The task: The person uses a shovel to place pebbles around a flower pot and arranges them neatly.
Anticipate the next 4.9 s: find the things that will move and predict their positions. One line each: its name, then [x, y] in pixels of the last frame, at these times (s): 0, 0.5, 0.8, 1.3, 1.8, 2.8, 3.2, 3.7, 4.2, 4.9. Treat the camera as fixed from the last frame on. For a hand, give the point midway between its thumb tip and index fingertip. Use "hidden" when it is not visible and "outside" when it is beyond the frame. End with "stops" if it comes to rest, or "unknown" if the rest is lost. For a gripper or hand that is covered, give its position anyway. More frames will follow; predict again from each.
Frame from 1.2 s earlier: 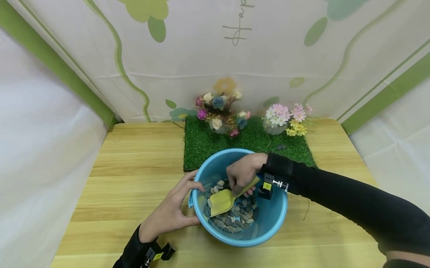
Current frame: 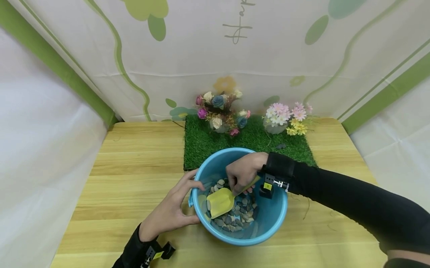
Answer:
yellow toy shovel: [232, 196] [234, 197] [236, 196] [239, 195] [240, 195] [244, 193] [256, 184] [276, 169] [292, 149] [299, 153]
oblong gray-beige pebble: [208, 205] [208, 209] [207, 210] [207, 212] [207, 213] [218, 209] [236, 193] [257, 173] [274, 148] [284, 150]
right hand: [240, 197] [244, 196] [246, 195] [248, 196] [246, 194] [248, 193] [261, 185] [283, 167] [300, 148] [307, 153]

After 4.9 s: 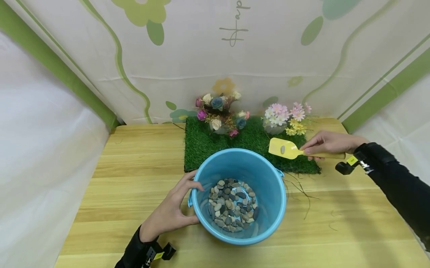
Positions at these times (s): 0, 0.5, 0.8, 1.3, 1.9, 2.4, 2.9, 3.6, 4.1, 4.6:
yellow toy shovel: [298, 153] [299, 155] [301, 154] [300, 151] [287, 148] [279, 142] [264, 158] [243, 183] [241, 190] [235, 193]
oblong gray-beige pebble: [283, 150] [285, 152] [279, 150] [266, 151] stops
right hand: [306, 153] [306, 157] [307, 156] [306, 153] [293, 150] [288, 144] [270, 160] [254, 183] [248, 185] [240, 192]

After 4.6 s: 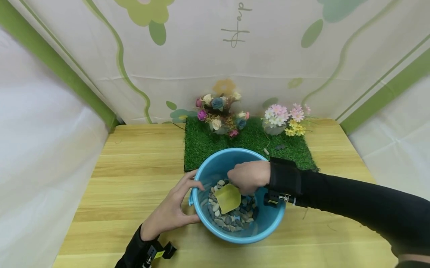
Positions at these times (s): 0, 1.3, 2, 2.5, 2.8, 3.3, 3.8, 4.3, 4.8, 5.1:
yellow toy shovel: [236, 192] [234, 200] [237, 198] [239, 196] [241, 194] [245, 193] [256, 183] [270, 167] [285, 150] [295, 144]
round off-white pebble: hidden [212, 214] [212, 216] [213, 216] [213, 215] [213, 212] [220, 196] [234, 172] [252, 148] [286, 140]
right hand: [241, 191] [240, 202] [246, 197] [245, 198] [246, 196] [249, 194] [261, 185] [276, 167] [294, 149] [305, 145]

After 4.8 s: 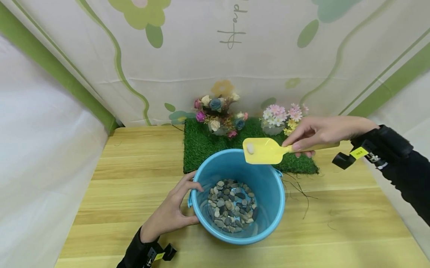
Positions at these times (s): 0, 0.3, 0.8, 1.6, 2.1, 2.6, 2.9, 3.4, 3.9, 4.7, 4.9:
yellow toy shovel: [283, 150] [293, 144] [298, 153] [301, 157] [301, 157] [302, 156] [301, 151] [294, 143] [273, 155] [243, 189] [239, 191]
round off-white pebble: [250, 148] [284, 140] [292, 150] [291, 152] [277, 149] [273, 148] stops
right hand: [292, 149] [303, 145] [307, 153] [309, 158] [309, 158] [311, 156] [310, 153] [304, 144] [281, 155] [248, 192] [244, 194]

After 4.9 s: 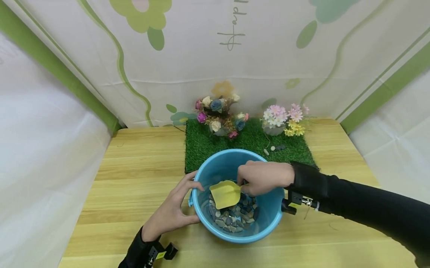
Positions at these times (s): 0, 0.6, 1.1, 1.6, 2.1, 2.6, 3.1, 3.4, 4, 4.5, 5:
yellow toy shovel: [239, 190] [233, 196] [233, 196] [233, 203] [235, 202] [234, 202] [235, 201] [236, 200] [234, 197] [232, 200] [231, 200]
right hand: [244, 193] [239, 199] [240, 201] [241, 203] [243, 200] [241, 198] [244, 201] [240, 202] [241, 198] [237, 200] [236, 203]

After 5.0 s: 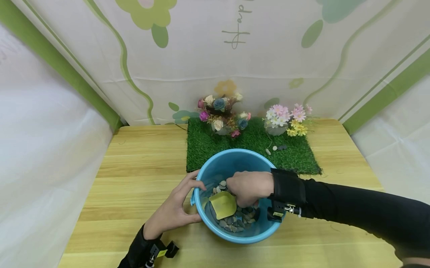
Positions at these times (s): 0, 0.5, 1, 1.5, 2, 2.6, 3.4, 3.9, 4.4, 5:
yellow toy shovel: [234, 199] [235, 199] [235, 200] [235, 200] [238, 199] [242, 196] [250, 188] [262, 166] [271, 144] [271, 146]
flat dark gray pebble: [212, 211] [214, 214] [213, 218] [214, 218] [217, 222] [219, 222] [217, 211] [226, 175] [238, 141] [244, 139]
right hand: [238, 203] [242, 202] [243, 203] [242, 204] [248, 196] [245, 196] [255, 187] [269, 165] [279, 144] [278, 147]

